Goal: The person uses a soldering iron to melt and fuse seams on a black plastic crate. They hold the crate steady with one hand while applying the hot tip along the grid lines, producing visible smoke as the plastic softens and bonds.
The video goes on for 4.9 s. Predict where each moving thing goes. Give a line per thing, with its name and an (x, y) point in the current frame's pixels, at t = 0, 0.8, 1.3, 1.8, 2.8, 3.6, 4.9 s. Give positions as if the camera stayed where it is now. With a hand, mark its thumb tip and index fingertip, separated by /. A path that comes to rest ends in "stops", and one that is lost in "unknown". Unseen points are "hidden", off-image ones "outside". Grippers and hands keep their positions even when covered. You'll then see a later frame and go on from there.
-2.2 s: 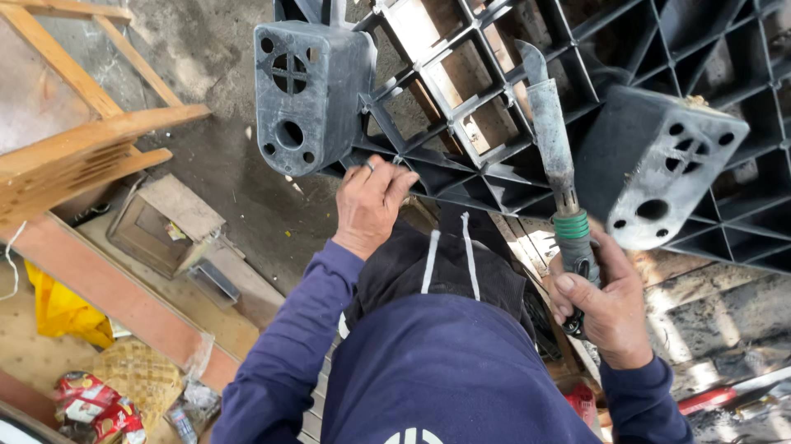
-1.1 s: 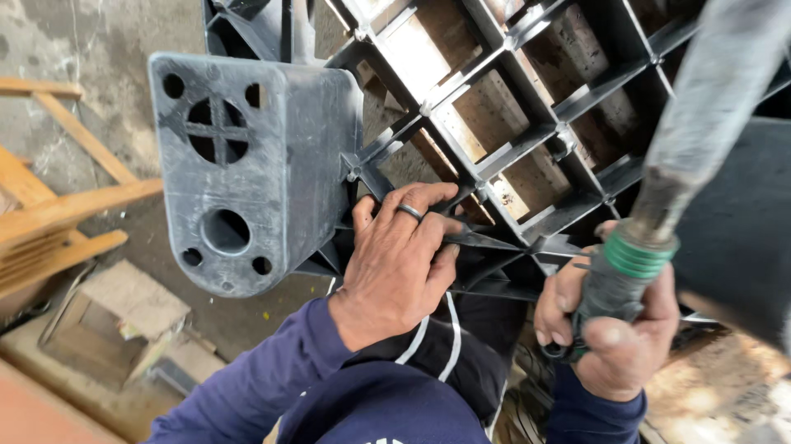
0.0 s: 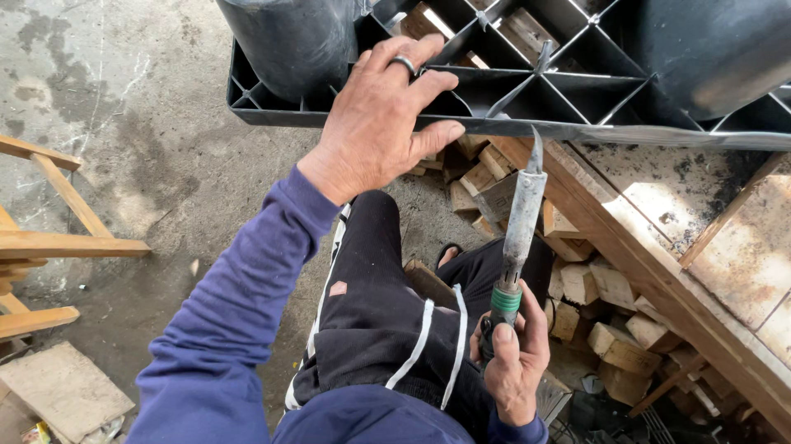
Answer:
soldering iron with green and black handle: (515, 250) (499, 240) (495, 243) (499, 233) (476, 230) (478, 234) (471, 212)
left hand: (462, 130)/(448, 82) (461, 119)/(450, 89) (459, 117)/(446, 88) (458, 89)/(443, 77) (449, 83)/(440, 80) (449, 82)/(440, 77) (436, 96)/(447, 97)
right hand: (501, 325)/(524, 283) (491, 314)/(518, 276) (486, 312)/(516, 275) (476, 298)/(492, 269) (458, 295)/(474, 264) (464, 297)/(475, 276) (448, 250)/(465, 249)

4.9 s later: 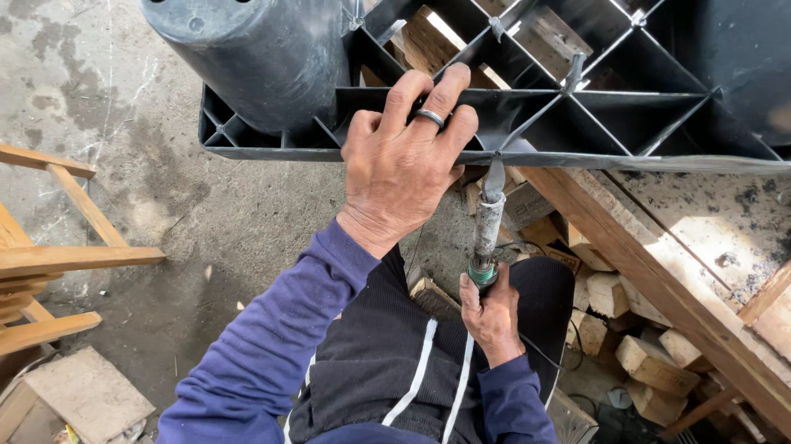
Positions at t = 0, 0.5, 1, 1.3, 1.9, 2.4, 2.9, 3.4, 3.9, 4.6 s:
soldering iron with green and black handle: (487, 232) (483, 233) (494, 250) (489, 244) (483, 236) (484, 237) (484, 236) (487, 246) stops
left hand: (443, 119)/(455, 123) (453, 132)/(461, 118) (460, 126)/(458, 114) (458, 133)/(460, 116) (448, 122)/(458, 112) (462, 122)/(462, 107) (464, 125)/(462, 108) (456, 131)/(460, 109) (447, 128)/(459, 111) (439, 215)/(478, 180)
right hand: (462, 275)/(481, 273) (462, 278)/(482, 273) (470, 292)/(485, 294) (467, 287)/(485, 290) (455, 275)/(473, 273) (455, 274)/(471, 276) (455, 276)/(470, 277) (464, 284)/(478, 286) (463, 281)/(476, 283) (461, 276)/(472, 275)

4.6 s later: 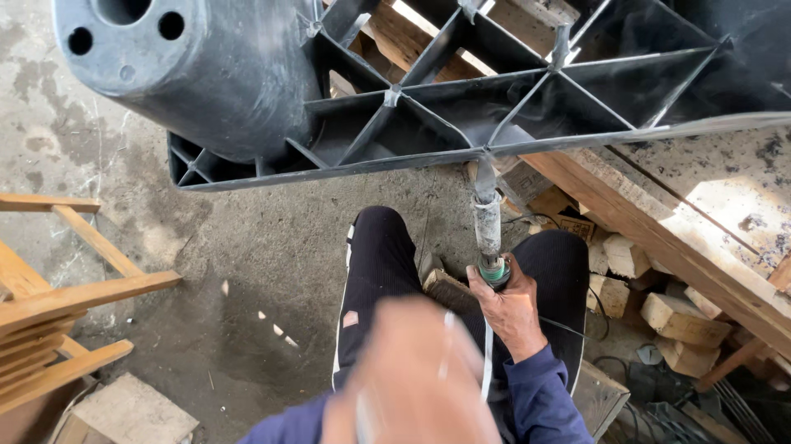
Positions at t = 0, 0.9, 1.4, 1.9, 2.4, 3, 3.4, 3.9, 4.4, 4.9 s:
soldering iron with green and black handle: (488, 232) (495, 225) (499, 228) (493, 230) (492, 228) (487, 224) (490, 227) (574, 261) (530, 251) (520, 250)
left hand: (432, 226)/(467, 187) (452, 143)/(455, 95) (460, 150)/(459, 103) (456, 150)/(457, 110) (459, 148)/(459, 110) (449, 153)/(461, 116) (447, 152)/(460, 118) (470, 157)/(460, 118) (433, 129)/(442, 84) (450, 65)/(442, 27)
right hand: (469, 270)/(481, 267) (472, 264)/(482, 260) (476, 271)/(486, 269) (473, 273)/(484, 273) (473, 273)/(483, 272) (467, 259)/(476, 263) (471, 274)/(482, 271) (540, 327)/(538, 295) (524, 316)/(517, 285) (523, 321)/(515, 286)

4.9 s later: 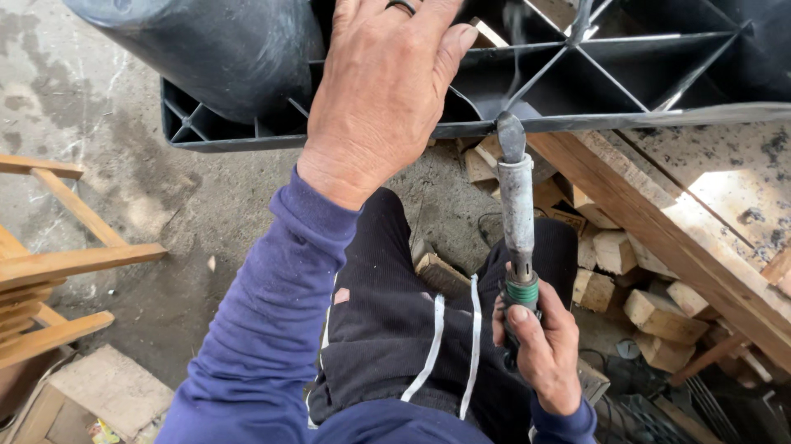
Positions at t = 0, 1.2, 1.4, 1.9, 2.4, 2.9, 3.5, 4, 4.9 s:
soldering iron with green and black handle: (519, 237) (499, 212) (500, 213) (496, 214) (495, 214) (494, 214) (492, 223) (511, 225) (655, 261)
left hand: (466, 33)/outside (462, 38)/outside (463, 38)/outside (464, 36)/outside (467, 36)/outside (465, 36)/(455, 3) (460, 38)/outside (467, 30)/outside (448, 21)/outside
right hand: (517, 307)/(511, 273) (491, 262)/(494, 239) (489, 265)/(491, 242) (488, 264)/(489, 242) (485, 262)/(488, 240) (485, 260)/(488, 243) (483, 276)/(485, 262) (502, 290)/(500, 261) (713, 365)/(715, 317)

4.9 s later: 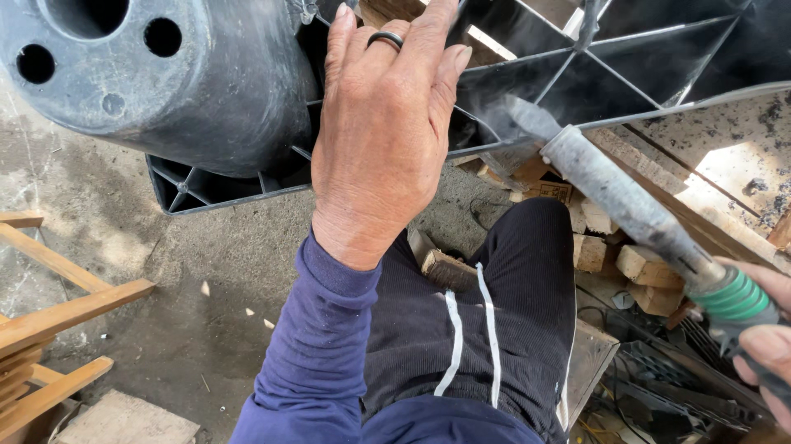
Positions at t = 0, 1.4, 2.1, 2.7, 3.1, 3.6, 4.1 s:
soldering iron with green and black handle: (661, 234) (519, 199) (492, 213) (507, 204) (502, 210) (507, 226) (527, 215)
left hand: (463, 50)/outside (472, 56)/(460, 3) (476, 52)/outside (472, 62)/(464, 0) (475, 57)/outside (476, 53)/outside (470, 62)/(468, 4)
right hand: (732, 331)/(723, 279) (526, 247)/(535, 219) (487, 258)/(506, 238) (487, 251)/(509, 231) (485, 265)/(500, 240) (502, 297)/(507, 276) (514, 285)/(519, 267)

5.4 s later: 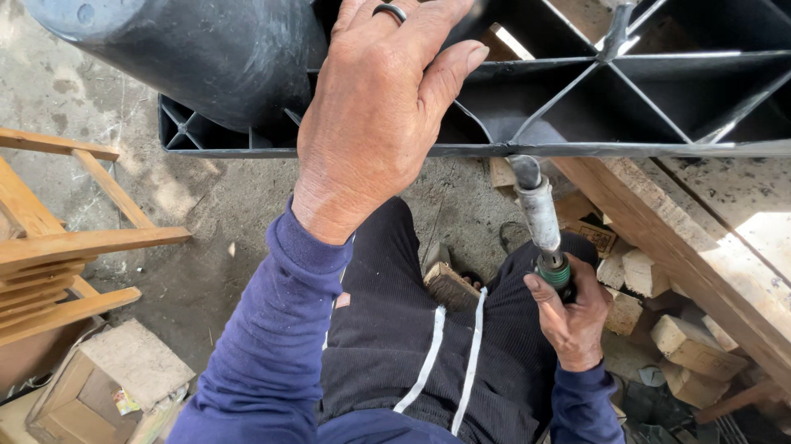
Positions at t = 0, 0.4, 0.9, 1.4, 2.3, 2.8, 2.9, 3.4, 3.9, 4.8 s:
soldering iron with green and black handle: (543, 228) (528, 225) (540, 251) (689, 314) (695, 284) (701, 263) (698, 262) (702, 278) (732, 268) outside
left hand: (471, 49)/outside (468, 52)/outside (467, 43)/outside (456, 39)/outside (459, 33)/outside (458, 38)/outside (461, 42)/outside (461, 41)/outside (486, 86)/(469, 9) (544, 201)/(493, 117)
right hand: (530, 277)/(553, 260) (520, 266)/(548, 248) (525, 322)/(537, 293) (711, 429)/(779, 393) (760, 389)/(782, 321) (783, 362)/outside (777, 356)/(788, 287) (782, 378)/outside outside outside

